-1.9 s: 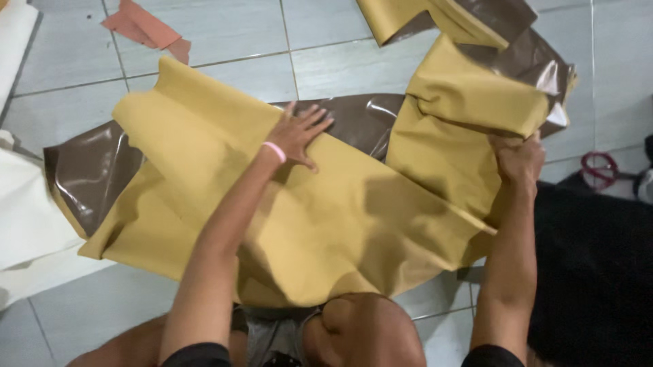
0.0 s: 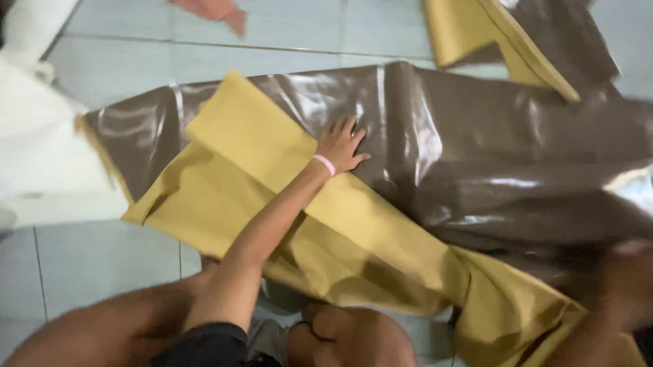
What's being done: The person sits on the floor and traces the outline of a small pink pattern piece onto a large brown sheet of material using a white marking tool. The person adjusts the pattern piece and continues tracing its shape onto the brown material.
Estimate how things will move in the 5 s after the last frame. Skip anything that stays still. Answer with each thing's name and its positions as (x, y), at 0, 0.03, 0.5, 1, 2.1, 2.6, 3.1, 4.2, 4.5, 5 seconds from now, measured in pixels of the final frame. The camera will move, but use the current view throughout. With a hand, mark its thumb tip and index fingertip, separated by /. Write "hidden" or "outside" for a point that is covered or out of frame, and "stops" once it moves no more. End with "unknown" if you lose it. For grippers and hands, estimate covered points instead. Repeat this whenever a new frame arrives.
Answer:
large glossy brown sheet with yellow backing: (398, 178) (400, 180) (366, 178) (374, 163) (393, 166) (376, 158) (379, 148) (368, 149) (384, 150) (396, 157)
thin white marking tool: hidden hidden (503, 174) hidden (533, 190) hidden hidden hidden hidden hidden
left hand: (369, 158)/(363, 127) (363, 159)/(356, 132) (285, 200)/(273, 190) (252, 200)/(229, 190) (279, 180)/(239, 142) (183, 164)/(173, 171) (170, 156)/(167, 158) (187, 187)/(164, 167) (244, 194)/(230, 169) (212, 116)/(209, 89)
right hand: (567, 231)/(600, 220) (567, 231)/(600, 220) (445, 139)/(477, 118) (498, 152)/(538, 139) (490, 153)/(523, 141) (492, 151)/(514, 140) (293, 208)/(289, 181) (267, 244)/(260, 221) (271, 243)/(265, 217) (279, 240)/(277, 218)

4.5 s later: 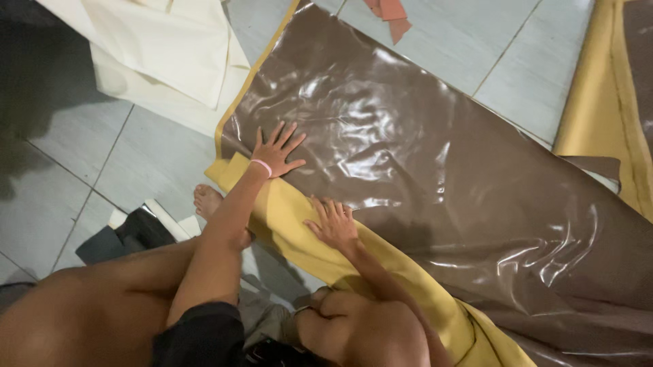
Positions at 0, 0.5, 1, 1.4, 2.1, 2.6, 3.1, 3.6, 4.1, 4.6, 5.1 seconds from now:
large glossy brown sheet with yellow backing: (439, 194) (445, 205) (431, 223) (447, 204) stops
pink angular pattern piece with slit: (394, 14) (394, 14) (394, 14) (381, 19) (244, 30) (317, 113) (327, 84) stops
pink tapered pattern strip: (373, 7) (373, 7) hidden hidden outside (232, 5) outside stops
left hand: (303, 163)/(305, 132) (340, 77)/(353, 51) (360, 40)/(385, 18) (360, 46)/(367, 4) (247, 22)/(241, 10) (264, 38)/(258, 39) (295, 79)/(300, 54) (298, 89)/(310, 53) stops
right hand: (306, 222)/(314, 195) (313, 224)/(322, 201) (321, 254)/(333, 235) (443, 351)/(460, 357) (350, 135)/(358, 129) (294, 135)/(319, 114) (304, 115)/(325, 93) (312, 109)/(325, 88) (308, 109)/(326, 87) (309, 110)/(326, 87) (319, 108)/(328, 89)

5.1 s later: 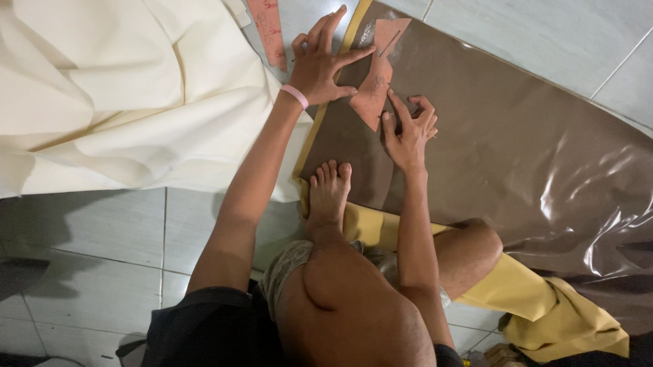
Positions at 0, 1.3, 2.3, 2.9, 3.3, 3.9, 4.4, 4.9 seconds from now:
pink angular pattern piece with slit: (377, 75) (372, 73) (370, 74) (367, 72) (366, 71) (364, 71) stops
left hand: (354, 96)/(370, 55) (345, 92)/(367, 54) (347, 91)/(366, 53) (346, 93)/(360, 49) (345, 93)/(359, 49) (343, 92)/(357, 49) (341, 94)/(358, 50) (347, 85)/(372, 50)
right hand: (381, 117)/(390, 94) (364, 119)/(383, 93) (366, 117)/(382, 93) (366, 115)/(379, 91) (365, 113)/(379, 90) (364, 114)/(377, 91) (362, 114)/(376, 90) (428, 73)/(436, 58)

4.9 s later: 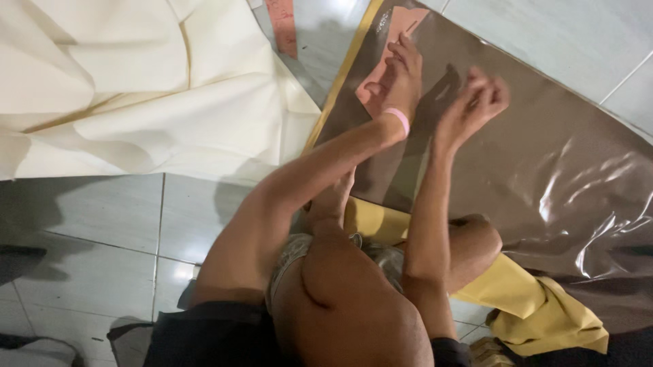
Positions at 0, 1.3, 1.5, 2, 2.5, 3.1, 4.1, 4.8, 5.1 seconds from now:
pink angular pattern piece with slit: (385, 67) (391, 39) (380, 60) (381, 60) (405, 75) (400, 85) (403, 78) (395, 86) (389, 93)
thin white marking tool: hidden (360, 78) (374, 61) (418, 11) (452, 25) hidden hidden hidden hidden
left hand: (367, 75)/(397, 41) (367, 79)/(398, 47) (367, 79)/(397, 46) (376, 74)/(400, 42) (406, 71)/(405, 64) (391, 69)/(403, 61) (391, 70)/(397, 61) (382, 70)/(401, 60) (375, 82)/(406, 60)
right hand: (458, 71)/(467, 56) (371, 82)/(365, 75) (395, 61)/(387, 52) (440, 9)/(428, 7) (474, 36)/(466, 30) (409, 158)/(401, 137) (457, 73)/(452, 61) (489, 100)/(486, 86) (493, 160)/(487, 146)

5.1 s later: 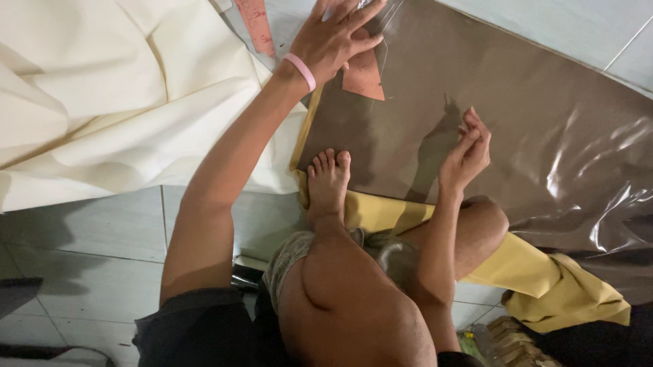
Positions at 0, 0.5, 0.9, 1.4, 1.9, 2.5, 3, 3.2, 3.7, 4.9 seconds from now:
pink angular pattern piece with slit: (363, 69) (430, 55) (432, 66) (420, 60) (416, 60) (414, 61) (413, 59) (414, 59) (423, 48) (426, 51)
thin white marking tool: hidden hidden (467, 137) (459, 129) (456, 128) (457, 128) (457, 127) (457, 127) (457, 126) hidden
left hand: (348, 61)/(375, 32) (419, 76)/(406, 57) (391, 92)/(400, 49) (388, 103)/(406, 49) (386, 105)/(402, 48) (385, 106)/(400, 48) (384, 105)/(401, 48) (384, 105)/(400, 49) (398, 92)/(406, 52) (354, 173)/(344, 155)
right hand: (478, 125)/(471, 112) (467, 131)/(462, 128) (405, 125)/(438, 85) (391, 119)/(424, 78) (389, 119)/(420, 78) (388, 121)/(418, 80) (387, 119)/(417, 78) (387, 119)/(417, 78) (392, 116)/(427, 73) (407, 120)/(400, 112)

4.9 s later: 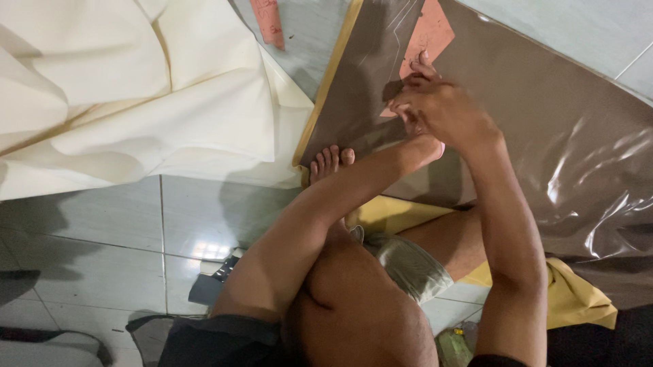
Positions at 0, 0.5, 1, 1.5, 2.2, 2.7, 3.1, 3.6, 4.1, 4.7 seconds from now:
pink angular pattern piece with slit: (426, 44) (420, 40) (429, 34) (433, 44) (432, 49) (435, 45) (433, 44) (432, 36) (407, 77) (470, 119)
thin white marking tool: hidden hidden hidden hidden hidden (416, 94) (414, 93) (410, 95) (486, 152) (590, 231)
left hand: (349, 166)/(339, 147) (415, 108)/(415, 80) (421, 81)/(425, 61) (414, 76)/(421, 63) (407, 78)/(421, 62) (394, 101)/(423, 61) (394, 94)/(421, 58) (389, 96)/(419, 57) (398, 63)/(408, 58) (454, 129)/(458, 101)
right hand: (405, 112)/(398, 103) (470, 10)/(459, 1) (478, 30)/(468, 24) (455, 96)/(451, 71) (419, 142)/(409, 134) (426, 118)/(422, 105) (425, 125)/(418, 112) (417, 126)/(413, 114) (479, 237)/(481, 222) (527, 254)/(553, 238)

